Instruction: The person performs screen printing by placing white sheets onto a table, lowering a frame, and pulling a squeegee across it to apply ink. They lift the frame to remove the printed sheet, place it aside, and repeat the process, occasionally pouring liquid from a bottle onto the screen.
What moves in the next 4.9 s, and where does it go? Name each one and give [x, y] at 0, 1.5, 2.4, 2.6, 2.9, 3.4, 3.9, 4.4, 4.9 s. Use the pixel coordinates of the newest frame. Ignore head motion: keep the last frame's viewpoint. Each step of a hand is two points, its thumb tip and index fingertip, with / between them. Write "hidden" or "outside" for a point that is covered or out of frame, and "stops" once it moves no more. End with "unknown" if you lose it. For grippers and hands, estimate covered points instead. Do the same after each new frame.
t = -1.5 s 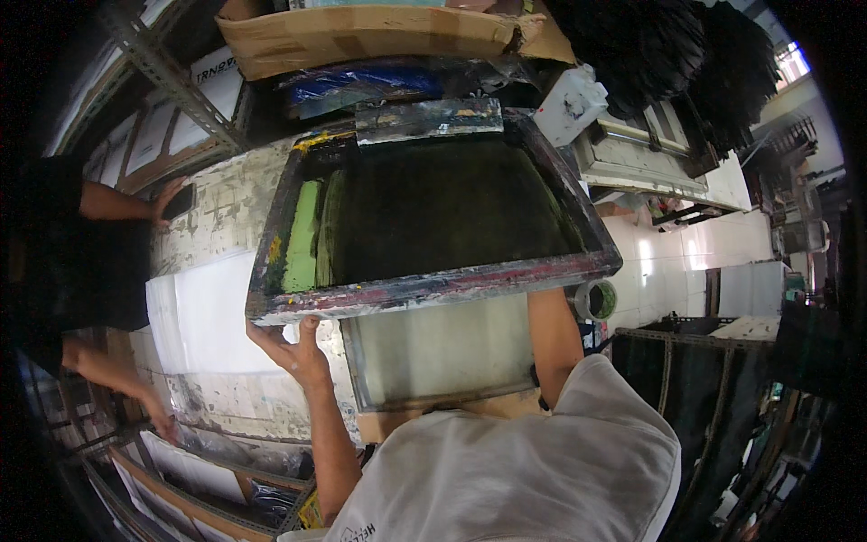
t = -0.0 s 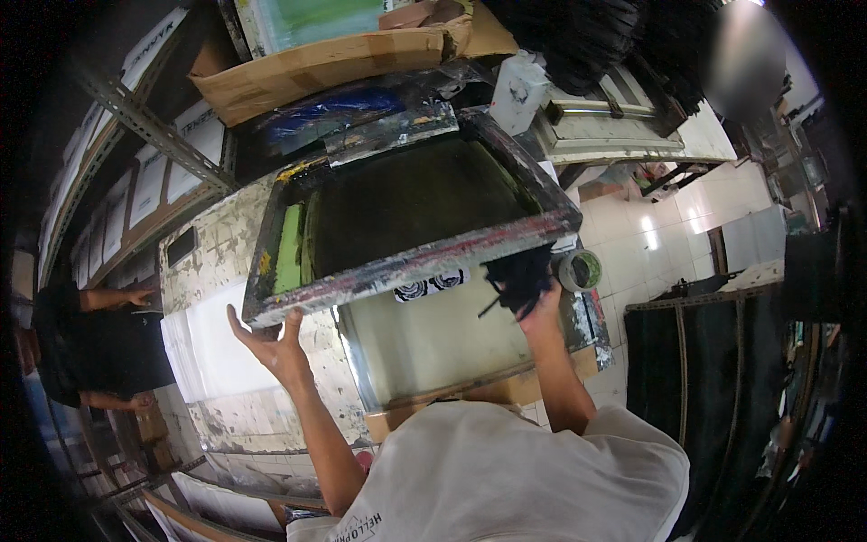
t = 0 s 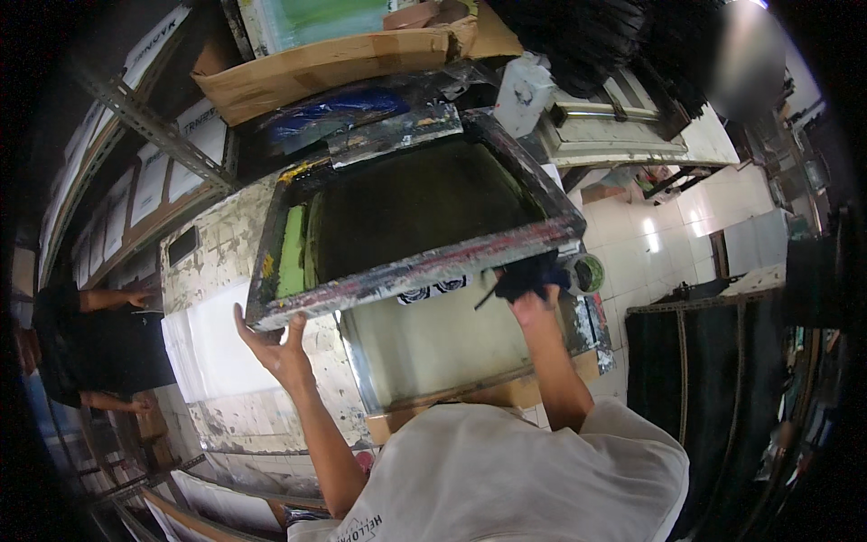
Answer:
paint-stained screen printing frame: [410, 214] [386, 217] [387, 222] [388, 221] [387, 221] [394, 219] [381, 206] [364, 206] [334, 207]
black rag: [526, 278] hidden hidden hidden hidden hidden [563, 318] [561, 344] [559, 357]
left hand: [301, 309]/[244, 304] [322, 322]/[256, 317] [334, 330]/[266, 324] [332, 330]/[265, 325] [332, 329]/[265, 324] [316, 316]/[251, 312] [286, 270]/[227, 269] [288, 264]/[228, 264] [296, 255]/[226, 264]

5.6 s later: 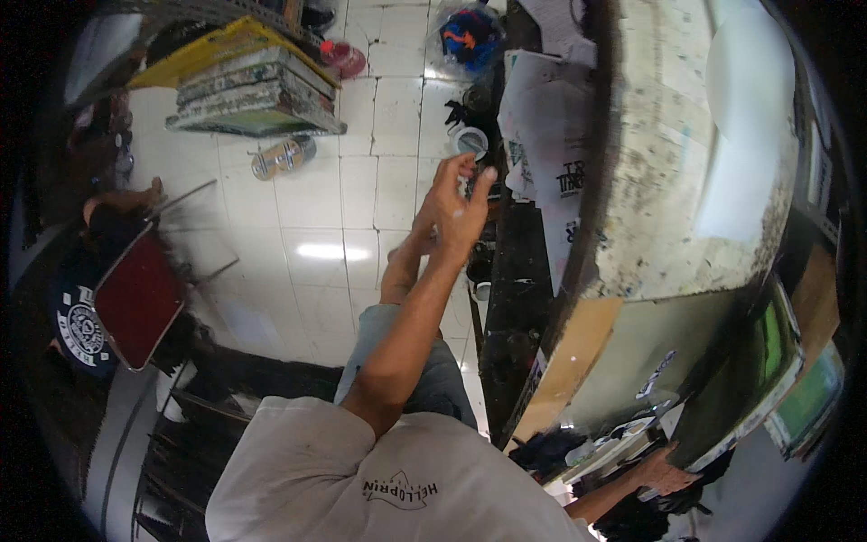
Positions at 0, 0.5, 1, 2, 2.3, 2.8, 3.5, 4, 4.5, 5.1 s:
paint-stained screen printing frame: [732, 383] [738, 390] [744, 384] [749, 420] [757, 416] [748, 433] [748, 435] [721, 399] [691, 343] [697, 347]
ink-stained squeegee: [734, 375] [734, 375] [734, 375] [734, 375] [734, 375] [734, 375] [734, 375] [734, 375] [718, 355] [677, 389]
test sheet with overlapping black and pink prints: [549, 156] [582, 177] [537, 126] [765, 440] [713, 327] [664, 352] [688, 351] hidden hidden hidden
left hand: [494, 174]/[478, 154] [548, 158]/[544, 134] [520, 121]/[515, 106] [806, 405]/[817, 372] [740, 228]/[754, 182] [655, 313]/[685, 297] [658, 337]/[689, 321] [729, 322]/[766, 270] [666, 296]/[701, 237] [662, 294]/[711, 248]
right hand: [683, 440]/[701, 473] [682, 452]/[700, 492] [680, 449]/[698, 482] [707, 447]/[726, 468] [714, 447]/[731, 468] [717, 449]/[733, 470] [718, 450]/[734, 471] [663, 436]/[681, 442] [713, 343]/[735, 350] [654, 371]/[695, 365]

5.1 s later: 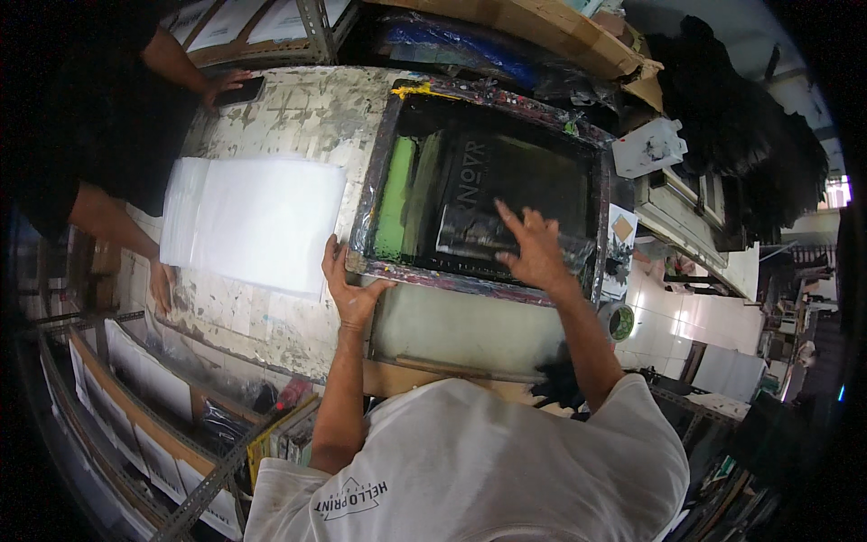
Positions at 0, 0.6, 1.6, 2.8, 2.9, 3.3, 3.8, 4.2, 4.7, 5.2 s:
paint-stained screen printing frame: [485, 192] [487, 195] [530, 152] [546, 117] [537, 113] [546, 125] [537, 105] [511, 92] [516, 88] [530, 79]
ink-stained squeegee: [512, 241] [520, 137] [543, 110] stops
test sheet with overlapping black and pink prints: hidden hidden [497, 236] [357, 305] [332, 345] [318, 430] [341, 374] hidden hidden hidden
white sheet: [266, 224] [266, 224] [266, 224] [266, 224] [266, 224] [266, 224] [266, 224] [266, 224] [268, 219] [294, 190]
left hand: [397, 282]/[347, 243] [397, 287]/[349, 248] [371, 176]/[316, 147] [297, 377]/[287, 360] [297, 423]/[289, 411] [335, 499]/[326, 494] [332, 424]/[326, 417] [258, 351]/[234, 352] [222, 241]/[185, 258] [248, 218]/[202, 231]
right hand: [503, 256]/[500, 200] [507, 153]/[507, 112] [604, 232]/[614, 177] [619, 151]/[628, 103] [618, 143]/[626, 97] [624, 130]/[628, 88] [632, 132]/[634, 87] [648, 146]/[650, 100] [666, 161]/[665, 107] [673, 149]/[671, 96]

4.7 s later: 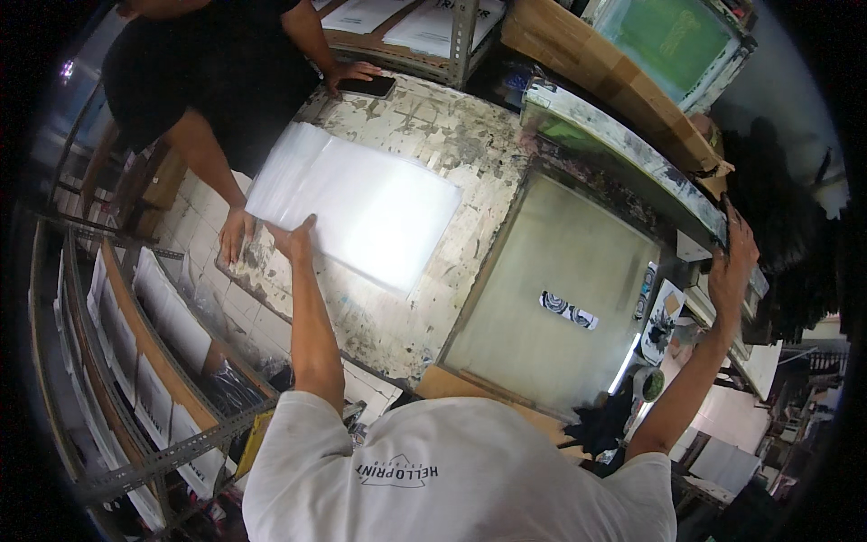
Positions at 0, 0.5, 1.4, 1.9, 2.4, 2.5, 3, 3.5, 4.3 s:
paint-stained screen printing frame: [623, 163] [636, 158] [643, 160] [674, 183] [681, 188] [681, 188] [677, 191] [601, 241] [568, 246]
ink-stained squeegee: [644, 188] [644, 188] [644, 188] [644, 188] [644, 188] [644, 188] [644, 188] [644, 188] [613, 182]
white sheet: [366, 210] [398, 192] [475, 213] [531, 235] [574, 254] [574, 253] [578, 256] hidden hidden
left hand: [311, 215]/[265, 219] [345, 203]/[292, 199] [498, 254]/[496, 231] unknown
right hand: [722, 248]/[730, 204] [729, 239]/[736, 196] [717, 223]/[729, 183] [714, 217]/[730, 179] [718, 211]/[735, 174] [717, 210]/[735, 174] [711, 216]/[730, 179] [619, 342]/[628, 304] [610, 187]/[608, 167]

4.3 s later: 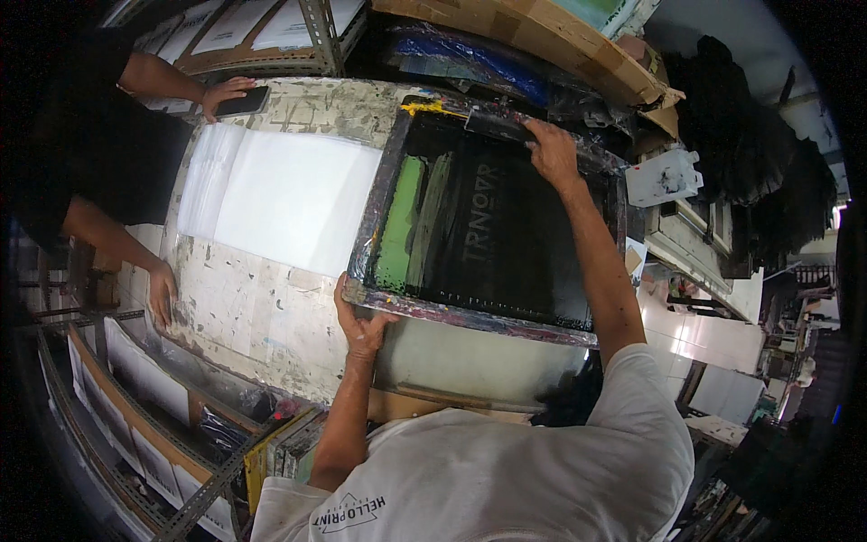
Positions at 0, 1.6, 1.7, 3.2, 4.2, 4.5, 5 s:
paint-stained screen printing frame: [490, 224] [495, 217] [496, 217] [519, 222] [553, 139] [536, 124] [523, 116]
ink-stained squeegee: [531, 137] [518, 300] [519, 299] [558, 313] [621, 108] [611, 97] [604, 93]
white sheet: hidden hidden hidden hidden [491, 213] [353, 211] [133, 330]
left hand: [397, 312]/[345, 274] [400, 308]/[348, 270] [400, 308]/[348, 270] [380, 277]/[322, 244] [379, 229]/[380, 234] [257, 257]/[260, 261] [341, 252]/[327, 235]
right hand: [531, 142]/[524, 119] [513, 299]/[505, 257] [512, 301]/[503, 258] [530, 306]/[533, 262] [607, 124]/[626, 81] [611, 125]/[633, 81] [612, 125]/[634, 82]

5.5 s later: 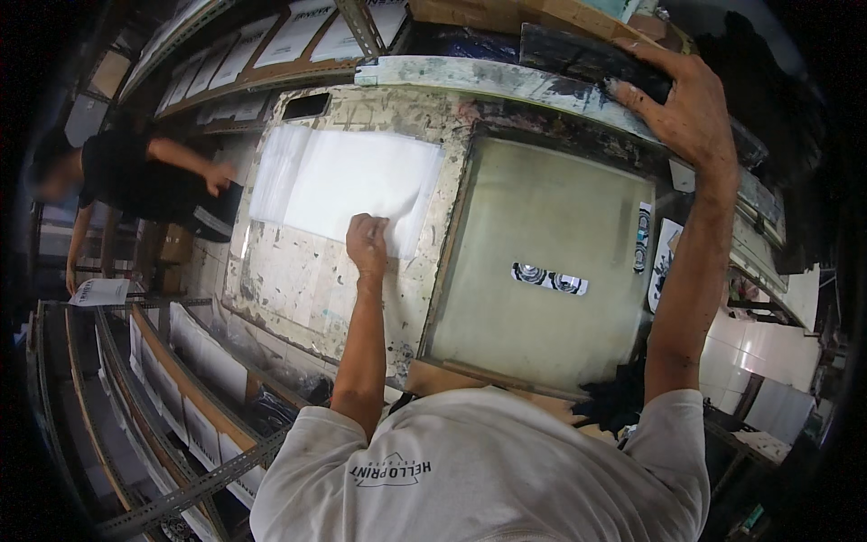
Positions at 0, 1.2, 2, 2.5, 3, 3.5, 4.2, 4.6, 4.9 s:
paint-stained screen printing frame: [542, 95] [588, 113] [552, 202] [544, 206] [539, 212] [542, 207] [573, 118] [594, 109] [590, 107]
ink-stained squeegee: [607, 64] [635, 87] [583, 241] [562, 244] [574, 133] [579, 219] [634, 90] [643, 78] [638, 72]
white sheet: [363, 187] [557, 216] hidden hidden hidden hidden [562, 214] [572, 214] [542, 193]
left hand: [385, 220]/[379, 219] [579, 267]/[591, 244] [442, 269]/[405, 232] [449, 293]/[405, 257] [454, 295]/[403, 257] [446, 287]/[399, 251] [480, 233]/[462, 227] [492, 227]/[487, 234] [444, 201]/[445, 209]
right hand: [614, 92]/[629, 49] [603, 73]/[617, 44] [576, 248]/[574, 213] [557, 255]/[554, 212] [573, 137]/[566, 106] [569, 222]/[553, 195] [606, 102]/[619, 54] [611, 71]/[630, 36] [608, 68]/[627, 36]

